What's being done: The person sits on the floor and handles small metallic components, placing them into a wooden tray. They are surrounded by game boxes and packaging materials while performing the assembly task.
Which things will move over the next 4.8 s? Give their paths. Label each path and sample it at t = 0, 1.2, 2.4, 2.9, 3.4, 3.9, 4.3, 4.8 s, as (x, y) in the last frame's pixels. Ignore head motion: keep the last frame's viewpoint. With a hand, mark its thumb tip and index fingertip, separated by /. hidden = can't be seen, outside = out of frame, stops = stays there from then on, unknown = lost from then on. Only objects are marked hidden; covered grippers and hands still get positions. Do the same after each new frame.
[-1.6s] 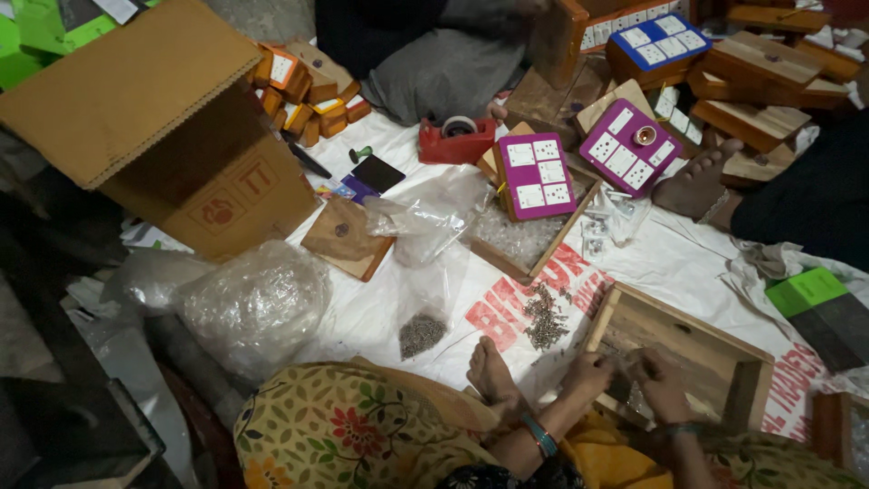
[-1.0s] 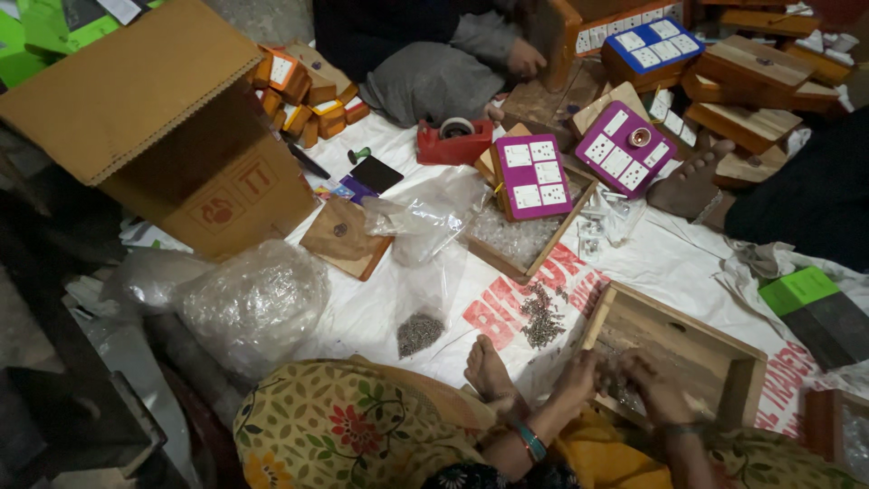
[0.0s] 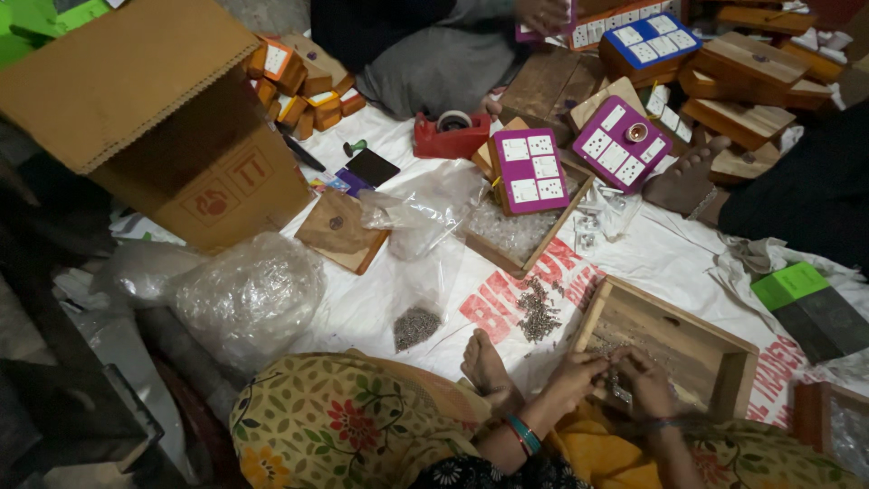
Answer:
small clear plastic pouch of metal parts: (614, 376) (609, 376) (614, 371) (600, 364) (598, 369) (604, 370) (610, 372) (602, 375)
left hand: (619, 351)/(623, 354) (616, 347)/(615, 351) (618, 339)/(614, 346) (613, 345)/(615, 352) (604, 341)/(614, 338) (613, 342)/(619, 351) (617, 354)/(614, 350) (607, 342)/(612, 351)
right hand: (615, 361)/(614, 358) (616, 362)/(612, 354) (614, 359)/(607, 344) (607, 354)/(604, 347) (600, 361)/(595, 355) (604, 357)/(596, 362) (607, 354)/(603, 365) (604, 360)/(602, 353)

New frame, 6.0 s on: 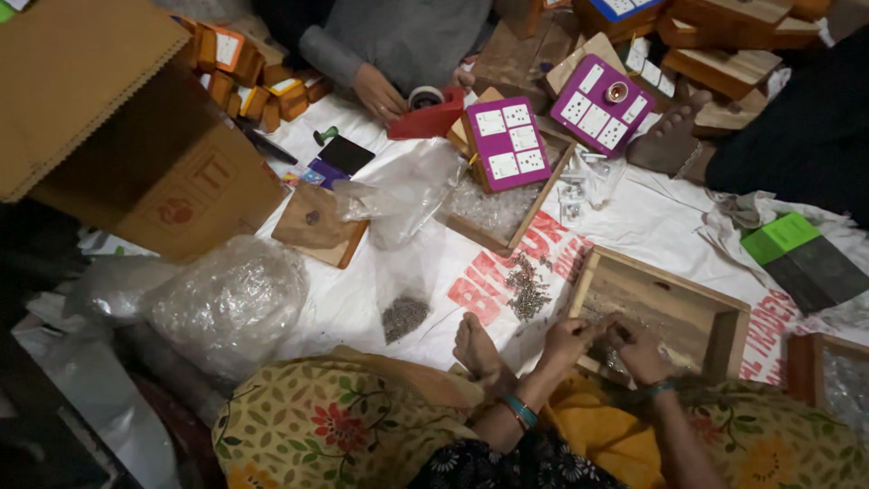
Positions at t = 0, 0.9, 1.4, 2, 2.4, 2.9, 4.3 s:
small clear plastic pouch of metal parts: (606, 345) (601, 348) (588, 344) (592, 348) (584, 345) (604, 349) (599, 345)
left hand: (613, 315)/(608, 322) (605, 320)/(605, 328) (574, 302)/(596, 308) (589, 309)/(598, 320) (579, 309)/(588, 316) (612, 332)/(611, 331) (606, 320)/(603, 322)
right hand: (606, 331)/(600, 319) (602, 331)/(597, 325) (592, 344)/(584, 334) (588, 348)/(583, 326) (588, 343)/(584, 337) (602, 326)/(601, 330) (600, 345)/(595, 329)

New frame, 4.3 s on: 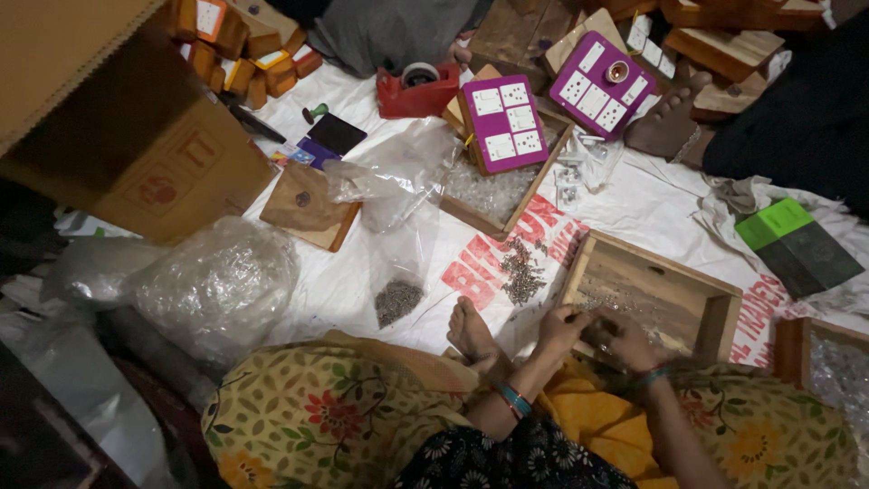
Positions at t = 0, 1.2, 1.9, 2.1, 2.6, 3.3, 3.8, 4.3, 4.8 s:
left hand: (602, 304)/(598, 306) (592, 299)/(585, 307) (587, 295)/(596, 300) (587, 293)/(589, 294) (599, 305)/(595, 311) (596, 311)/(596, 323) (593, 306)/(589, 310) stops
right hand: (594, 329)/(590, 313) (605, 314)/(598, 302) (586, 323)/(580, 317) (579, 325)/(579, 329) (599, 314)/(600, 318) (592, 323)/(587, 319) (597, 320)/(592, 311) (591, 330)/(584, 314) (590, 323)/(589, 315)

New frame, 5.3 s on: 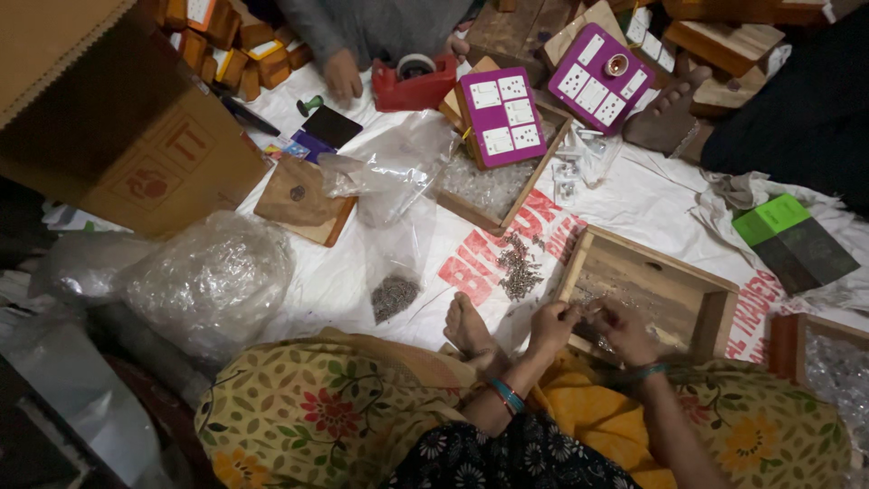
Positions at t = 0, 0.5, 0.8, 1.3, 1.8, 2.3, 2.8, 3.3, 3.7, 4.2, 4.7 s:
small clear plastic pouch of metal parts: (588, 323) (585, 326) (594, 318) (587, 324) (624, 323) (593, 320) (566, 320) (573, 314) (598, 312) (616, 333) (617, 329)
left hand: (589, 299)/(582, 306) (591, 302)/(593, 309) (581, 315)/(595, 299) (580, 317)/(595, 307) (626, 354)/(644, 359) (658, 417)/(671, 424) (664, 396)/(671, 404) (650, 411)/(655, 417) (664, 421)/(668, 427) (517, 301)/(517, 308) (535, 338)/(529, 327)
right hand: (591, 316)/(587, 303) (586, 316)/(581, 312) (614, 304)/(612, 303) (593, 309)/(591, 308) (629, 313)/(629, 314) (593, 321)/(592, 317) (565, 326)/(562, 315) (573, 318)/(572, 315) (607, 311)/(609, 308) (621, 326)/(619, 326) (616, 319)/(624, 326)

